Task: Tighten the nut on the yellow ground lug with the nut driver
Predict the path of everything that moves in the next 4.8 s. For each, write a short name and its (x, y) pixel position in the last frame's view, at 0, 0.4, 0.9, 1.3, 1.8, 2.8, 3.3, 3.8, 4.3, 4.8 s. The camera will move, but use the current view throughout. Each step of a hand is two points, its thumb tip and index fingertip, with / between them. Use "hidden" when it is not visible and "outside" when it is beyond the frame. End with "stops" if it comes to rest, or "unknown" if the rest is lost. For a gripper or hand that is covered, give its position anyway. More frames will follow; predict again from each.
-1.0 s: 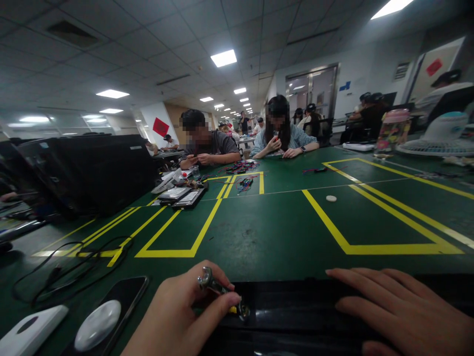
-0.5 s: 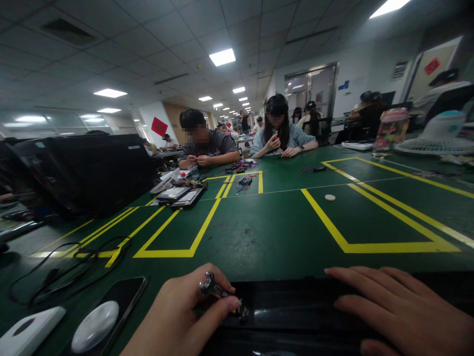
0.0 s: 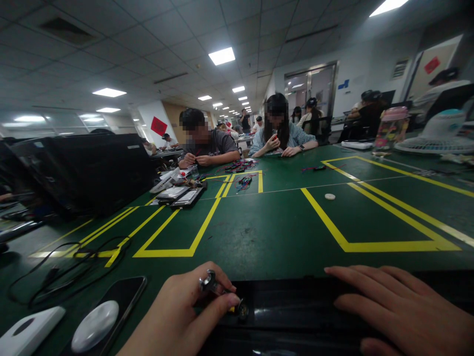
small silver wrench: (221, 291) (205, 272) (222, 277) (221, 280) (222, 282) (218, 291) (220, 293) (220, 290) (220, 285) (214, 283)
left hand: (232, 290)/(232, 299) (221, 274)/(218, 282) (236, 288)/(229, 289) (237, 296)/(224, 296) (235, 299)/(224, 298) (235, 298)/(230, 300) (230, 296)/(231, 298) (225, 292)/(229, 298) (232, 289)/(228, 293) (224, 286)/(224, 287)

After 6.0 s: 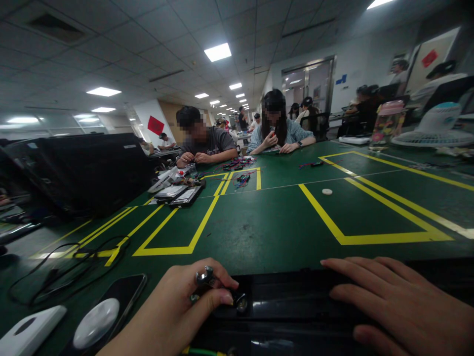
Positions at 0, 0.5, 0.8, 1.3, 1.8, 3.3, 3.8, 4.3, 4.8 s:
small silver wrench: (218, 285) (219, 282) (211, 273) (217, 283) (221, 290) (219, 285) (221, 289) (220, 285) (220, 284)
left hand: (225, 288)/(232, 293) (228, 284)/(233, 293) (222, 277)/(218, 280) (226, 284)/(227, 285) (233, 295)/(233, 295) (219, 285)/(226, 287) (225, 293)/(231, 293) (226, 287)/(233, 291) (223, 284)/(234, 292)
right hand: (353, 321)/(326, 301) (351, 317)/(325, 296) (353, 318)/(327, 299) (352, 316)/(322, 298) (350, 318)/(321, 299) (345, 324)/(322, 289) (356, 322)/(327, 298) stops

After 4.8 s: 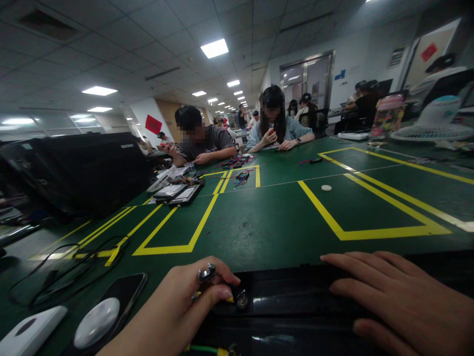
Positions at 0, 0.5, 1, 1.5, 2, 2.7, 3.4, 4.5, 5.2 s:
small silver wrench: (220, 281) (211, 266) (217, 280) (220, 281) (220, 281) (215, 274) (217, 280) (218, 281) (206, 262)
left hand: (223, 281)/(234, 289) (219, 264)/(222, 272) (225, 282)/(229, 285) (228, 283)/(231, 287) (220, 280)/(230, 287) (223, 272)/(225, 277) (218, 280)/(228, 284) (223, 280)/(231, 290) (214, 259)/(214, 262)

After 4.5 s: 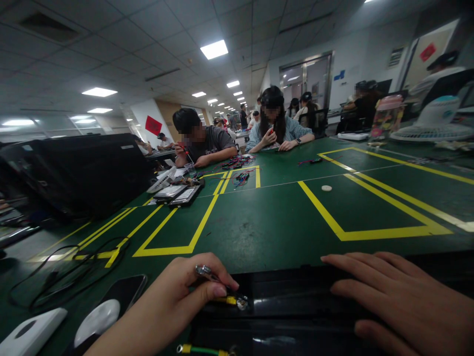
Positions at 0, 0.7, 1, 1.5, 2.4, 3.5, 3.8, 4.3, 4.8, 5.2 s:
small silver wrench: (218, 282) (206, 263) (218, 281) (219, 283) (219, 281) (218, 282) (219, 284) (220, 285) (219, 281) (208, 264)
left hand: (223, 282)/(231, 291) (214, 260)/(215, 263) (226, 282)/(229, 288) (226, 286)/(230, 289) (224, 280)/(231, 288) (228, 284)/(230, 287) (226, 286)/(230, 289) (228, 288)/(232, 292) (222, 283)/(228, 289) (216, 261)/(212, 267)
right hand: (356, 315)/(326, 293) (356, 317)/(327, 296) (355, 312)/(326, 291) (355, 317)/(326, 295) (355, 311)/(325, 290) (355, 316)/(324, 294) (356, 315)/(323, 293) (358, 316)/(326, 294) (352, 318)/(324, 291) (345, 322)/(320, 274)

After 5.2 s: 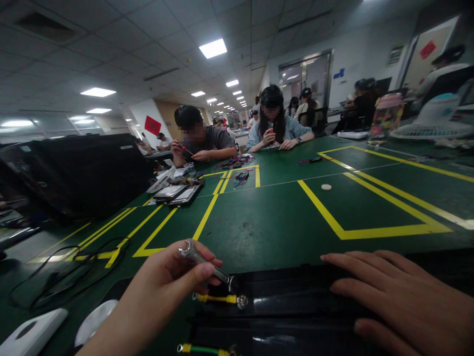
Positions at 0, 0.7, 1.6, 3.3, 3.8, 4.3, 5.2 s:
small silver wrench: (208, 264) (221, 286) (220, 282) (222, 279) (220, 279) (210, 264) (219, 283)
left hand: (216, 261)/(212, 267) (228, 290)/(230, 292) (224, 281)/(232, 287) (223, 283)/(228, 287) (225, 282)/(221, 288) (217, 261)/(220, 266) (226, 286)/(230, 289)
right hand: (345, 321)/(320, 273) (336, 317)/(314, 269) (355, 310)/(322, 290) unknown

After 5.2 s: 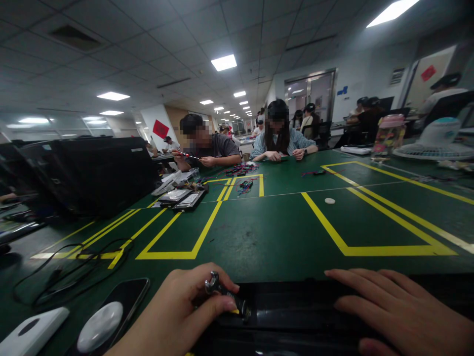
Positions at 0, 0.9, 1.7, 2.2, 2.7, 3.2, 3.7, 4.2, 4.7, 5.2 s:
small silver wrench: (223, 292) (224, 286) (223, 289) (224, 290) (225, 289) (215, 267) (224, 290) (225, 291) (224, 288) (212, 270)
left hand: (230, 295)/(234, 299) (228, 285)/(229, 291) (225, 290)/(228, 296) (227, 292)/(227, 299) (230, 289)/(223, 297) (224, 268)/(223, 273) (226, 291)/(229, 296) (227, 292)/(233, 298) (227, 291)/(233, 296) (219, 264)/(214, 270)
right hand: (356, 328)/(331, 311) (358, 331)/(333, 314) (358, 330)/(331, 313) (360, 332)/(333, 315) (358, 332)/(330, 312) (356, 330)/(332, 310) (345, 331)/(323, 289) (353, 334)/(328, 311) (347, 333)/(323, 292) (340, 336)/(319, 288)

